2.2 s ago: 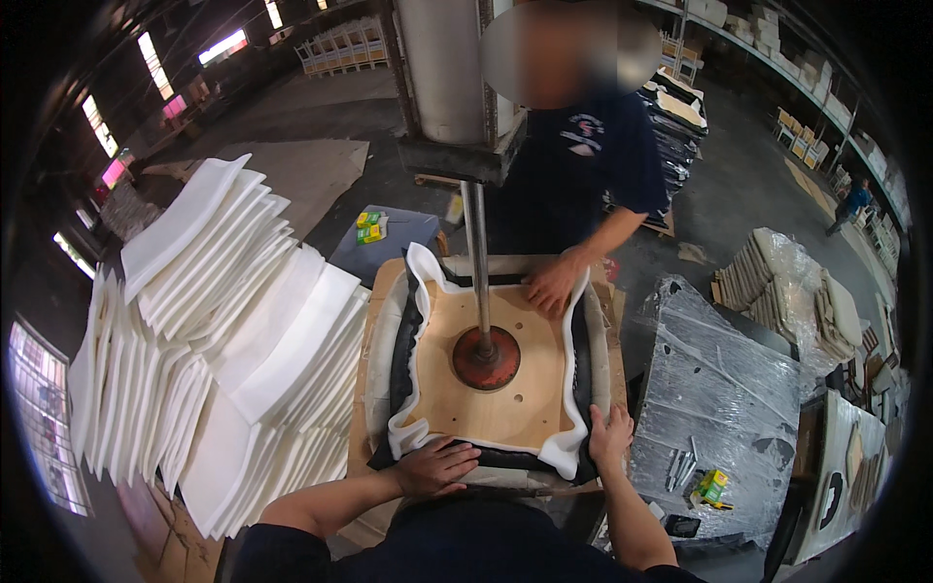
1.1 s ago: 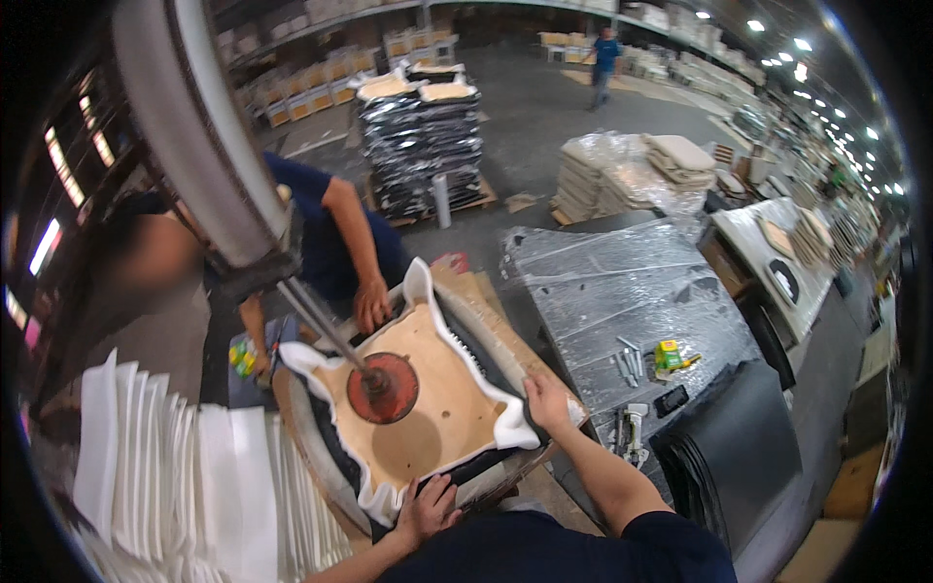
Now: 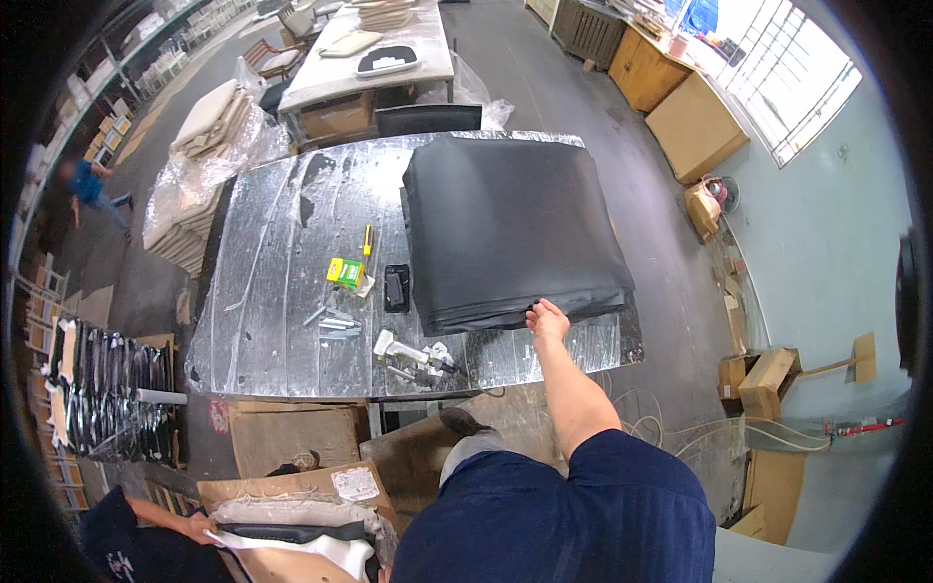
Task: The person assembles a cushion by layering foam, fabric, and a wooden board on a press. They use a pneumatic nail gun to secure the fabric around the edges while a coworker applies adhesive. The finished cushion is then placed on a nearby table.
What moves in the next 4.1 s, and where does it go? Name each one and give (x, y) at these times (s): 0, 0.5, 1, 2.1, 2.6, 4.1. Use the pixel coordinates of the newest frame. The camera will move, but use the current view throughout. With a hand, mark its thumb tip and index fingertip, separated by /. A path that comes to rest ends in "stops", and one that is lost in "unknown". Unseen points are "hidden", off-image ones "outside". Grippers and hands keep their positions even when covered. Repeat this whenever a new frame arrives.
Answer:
black fabric sheet: (513, 226) (518, 222) (512, 223) (503, 226) (475, 223) (320, 392)
left hand: (383, 552)/(377, 546) (373, 526)/(363, 521) (374, 522)/(362, 518) (393, 555)/(369, 552) (387, 517)/(349, 524) (430, 552)/(401, 563)
right hand: (536, 301)/(539, 296) (530, 290)/(540, 286) (539, 287)/(541, 287) (542, 279)/(539, 284) (559, 176)/(563, 181) (209, 438)/(212, 429)

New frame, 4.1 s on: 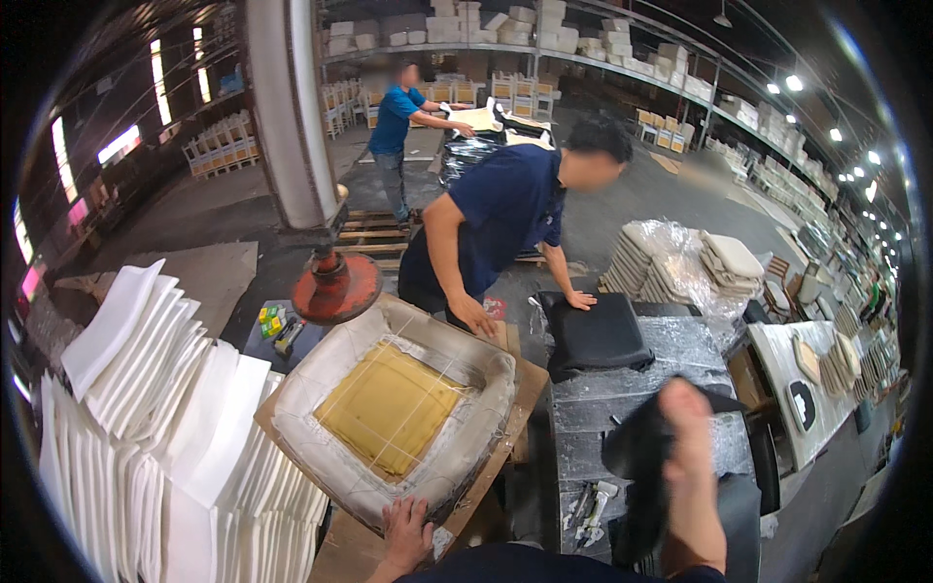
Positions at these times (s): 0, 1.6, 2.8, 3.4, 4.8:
black fabric sheet: (649, 463) (393, 443) (397, 435) (393, 420) (394, 420)
left hand: (433, 526)/(424, 498) (261, 482)/(257, 466) (291, 422)/(288, 429) (321, 473)/(315, 476) (315, 492)/(313, 486)
right hand: (666, 396)/(665, 395) (498, 360)/(503, 358) (433, 330)/(437, 316) (488, 371)/(498, 366) (517, 392)/(523, 401)

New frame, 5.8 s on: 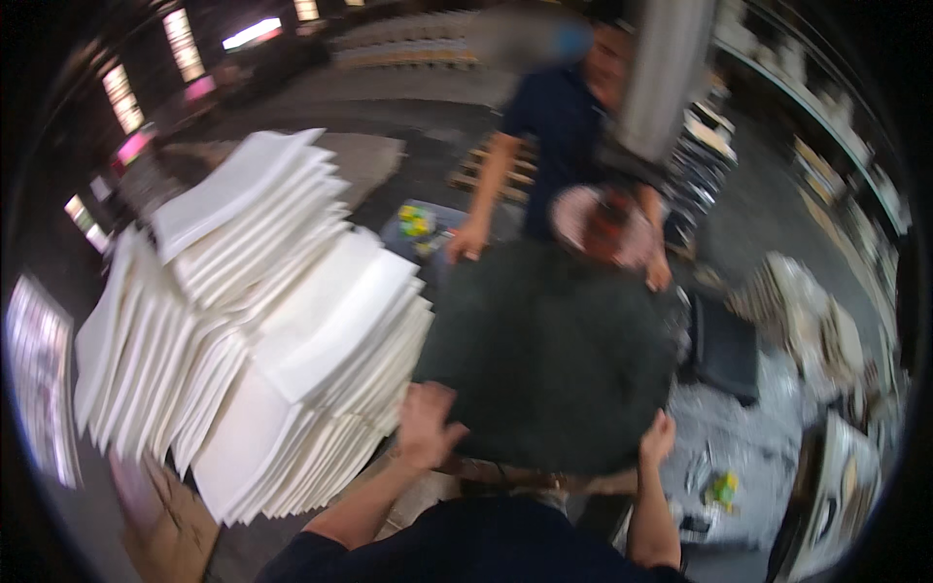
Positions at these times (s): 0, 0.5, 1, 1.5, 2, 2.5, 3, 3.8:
black fabric sheet: (551, 357) (530, 339) stops
wooden board with white foam pad: (233, 189) (233, 189) (233, 189) (227, 172) (236, 161) (226, 197) (225, 193) (188, 195)
left hand: (463, 429)/(452, 392) (480, 438)/(483, 406) (224, 229)/(224, 194) (192, 215)/(197, 205) (170, 171)/(179, 155) (205, 267)/(200, 235) (192, 238)/(196, 221) (133, 162)/(139, 142)
right hand: (660, 407)/(656, 419) (527, 460)/(530, 443) (535, 461)/(538, 449) (534, 466)/(534, 445) (537, 476)/(542, 457) (516, 465)/(541, 451) (534, 469)/(544, 455) (528, 467)/(533, 454)

